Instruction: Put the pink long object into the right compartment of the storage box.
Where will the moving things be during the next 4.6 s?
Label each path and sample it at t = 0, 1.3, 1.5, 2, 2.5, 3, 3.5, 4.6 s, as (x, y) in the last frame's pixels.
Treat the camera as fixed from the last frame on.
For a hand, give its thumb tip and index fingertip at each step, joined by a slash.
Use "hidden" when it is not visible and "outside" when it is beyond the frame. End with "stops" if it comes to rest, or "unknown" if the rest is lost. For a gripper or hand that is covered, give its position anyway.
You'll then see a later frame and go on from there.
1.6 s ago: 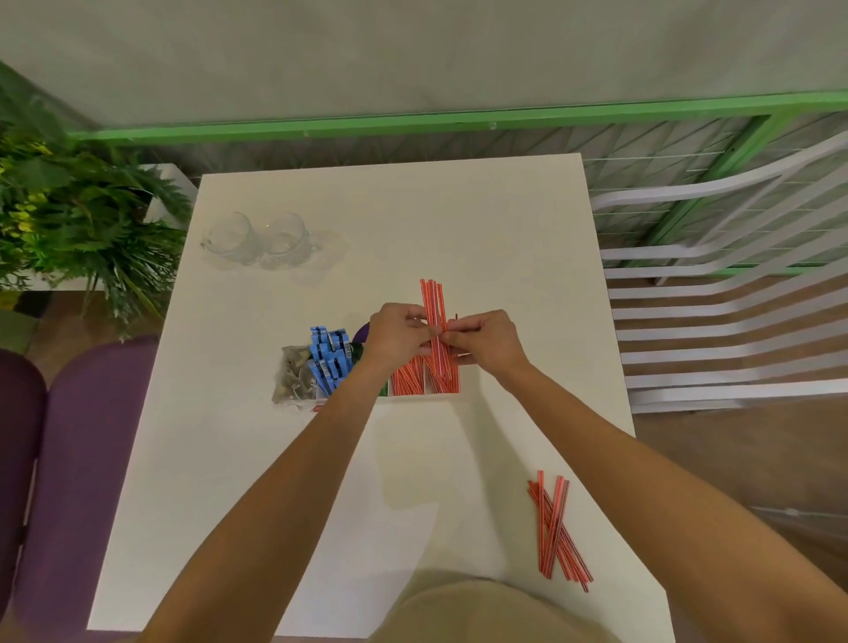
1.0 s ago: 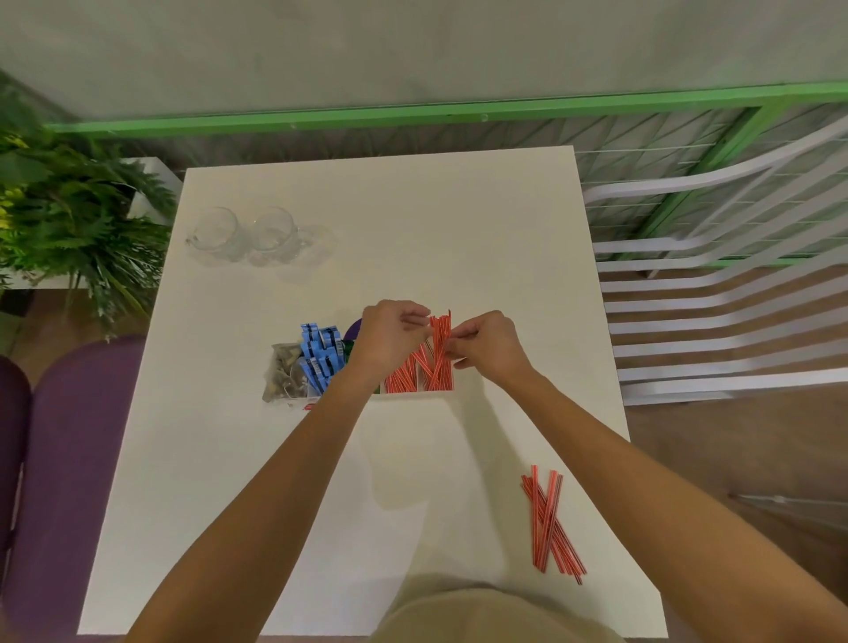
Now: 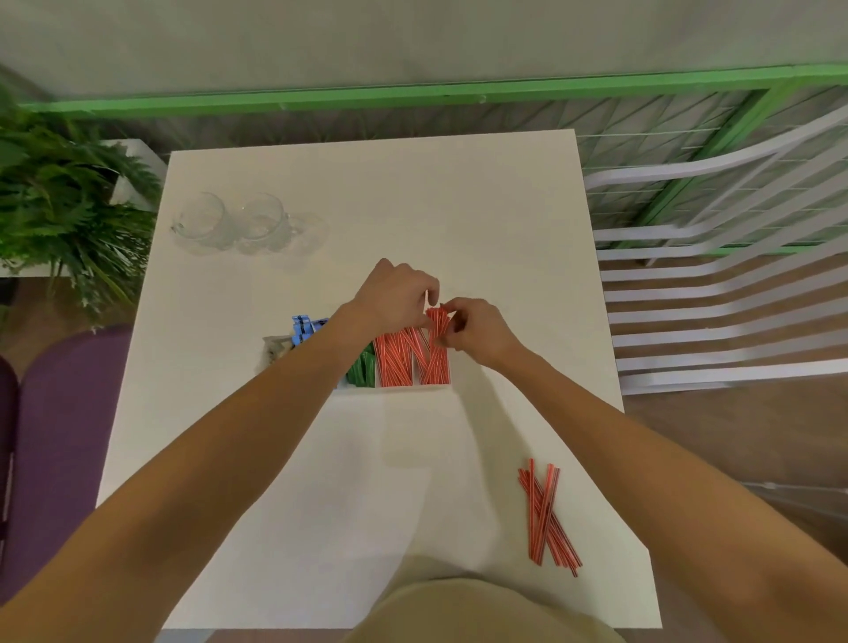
bundle of pink stick packets: (545, 516) (552, 536) (544, 532) (525, 539) (525, 531) (506, 515) (469, 508) (457, 372)
left hand: (438, 324)/(433, 302) (535, 514)/(540, 509) (527, 517)/(524, 514) (508, 526)/(501, 520) (494, 519)/(501, 517) (475, 511)/(477, 528) (475, 500)/(474, 490) (397, 336)/(408, 300)
right hand: (435, 345)/(441, 314) (561, 552)/(566, 520) (535, 558)/(546, 525) (547, 537)/(533, 534) (537, 526)/(542, 539) (508, 513)/(501, 505) (477, 488)/(475, 496) (477, 360)/(475, 363)

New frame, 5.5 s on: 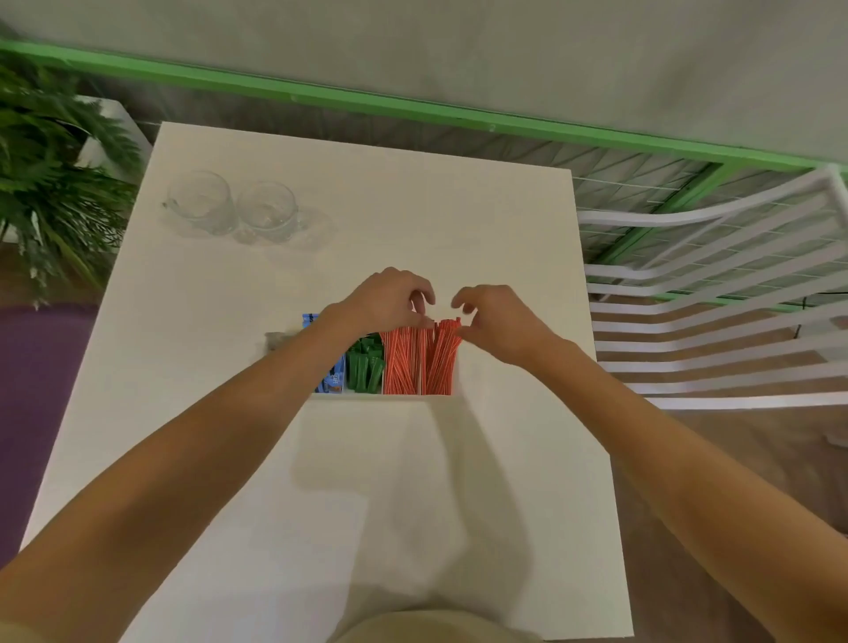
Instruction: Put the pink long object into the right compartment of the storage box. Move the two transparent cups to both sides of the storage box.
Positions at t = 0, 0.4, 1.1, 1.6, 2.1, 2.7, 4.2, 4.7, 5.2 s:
transparent glass cup: (201, 202) (201, 202) (201, 202) (201, 202) (201, 202) (201, 202) (197, 203) (184, 271) (223, 346)
left hand: (435, 325)/(432, 306) (425, 333)/(423, 314) (396, 324)/(408, 314) (256, 321)/(262, 303) (268, 348)/(277, 331) (274, 368)/(286, 375) (202, 231)/(189, 179) (187, 308)/(173, 243) (222, 382)/(222, 319)
right hand: (457, 327)/(455, 306) (425, 351)/(435, 311) (419, 331)/(411, 312) (475, 330)/(481, 317) (461, 365)/(460, 381) (467, 352)/(471, 371) (204, 228)/(203, 172) (181, 305)/(192, 231) (223, 371)/(233, 306)

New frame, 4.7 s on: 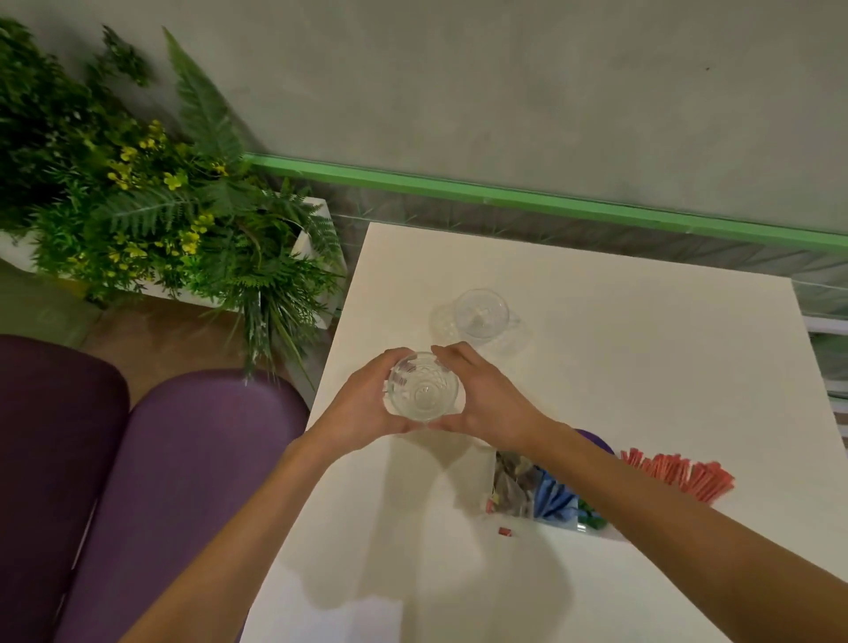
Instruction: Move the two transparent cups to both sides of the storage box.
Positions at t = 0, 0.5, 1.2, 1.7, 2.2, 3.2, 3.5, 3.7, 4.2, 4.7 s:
transparent glass cup: (423, 387) (444, 465) stops
transparent glass cup: (481, 316) (481, 316) (481, 316) (481, 316) (479, 314) (811, 439) (816, 494) (775, 514) (751, 523) (834, 571)
left hand: (427, 429)/(417, 359) (445, 508)/(441, 433) (446, 484)/(428, 411) (449, 384)/(440, 353) (486, 348)/(465, 297) outside/(800, 407) outside/(818, 445) (804, 569)/(775, 471) (773, 575)/(750, 478) (830, 575)/(834, 526)
right hand: (424, 426)/(432, 346) (448, 496)/(453, 421) (465, 453)/(473, 399) (515, 364)/(526, 346) (503, 322)/(504, 311) outside outside (825, 523)/(810, 525) (804, 533)/(788, 536) outside

